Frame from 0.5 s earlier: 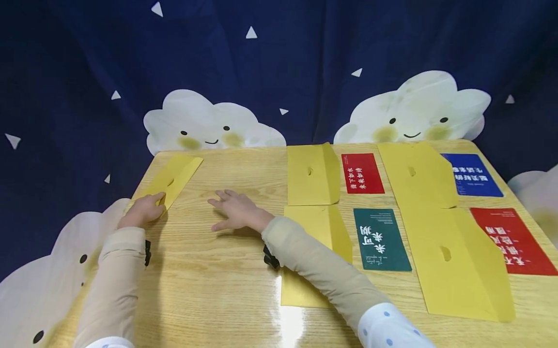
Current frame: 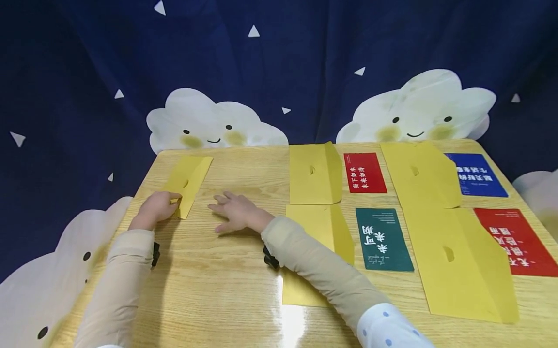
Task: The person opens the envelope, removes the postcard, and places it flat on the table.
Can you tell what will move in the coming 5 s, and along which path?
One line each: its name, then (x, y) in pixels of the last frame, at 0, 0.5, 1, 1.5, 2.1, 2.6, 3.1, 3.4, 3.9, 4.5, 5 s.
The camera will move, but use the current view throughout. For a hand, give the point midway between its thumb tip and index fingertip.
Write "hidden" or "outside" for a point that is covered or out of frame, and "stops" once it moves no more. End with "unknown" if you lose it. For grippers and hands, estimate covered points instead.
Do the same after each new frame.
yellow envelope: (186, 184) (190, 184) (191, 185) (196, 189) (204, 192) (211, 194) (221, 197) (227, 199) (237, 201) (246, 205) (248, 206)
left hand: (181, 199) (181, 204) (181, 205) (185, 206) (193, 207) (200, 206) (212, 205) (219, 206) (230, 207) (241, 209) (246, 205)
right hand: (214, 219) (203, 227) (202, 231) (207, 234) unknown

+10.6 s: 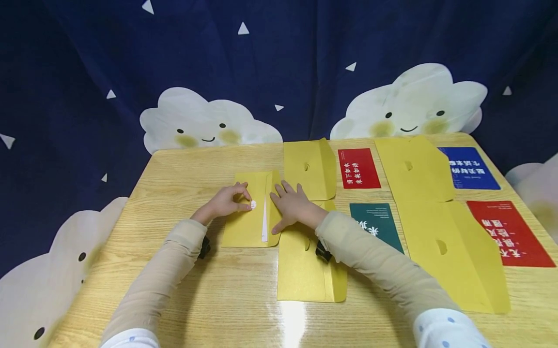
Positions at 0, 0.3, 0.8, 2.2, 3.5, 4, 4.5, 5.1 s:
yellow envelope: (248, 209) (248, 209) (248, 209) (247, 208) (243, 207) (237, 204) stops
white postcard with red stripe: (264, 220) (264, 220) (264, 220) (264, 220) hidden (259, 211) stops
left hand: (253, 205) (253, 205) (255, 200) (266, 202) (260, 201) (256, 201) stops

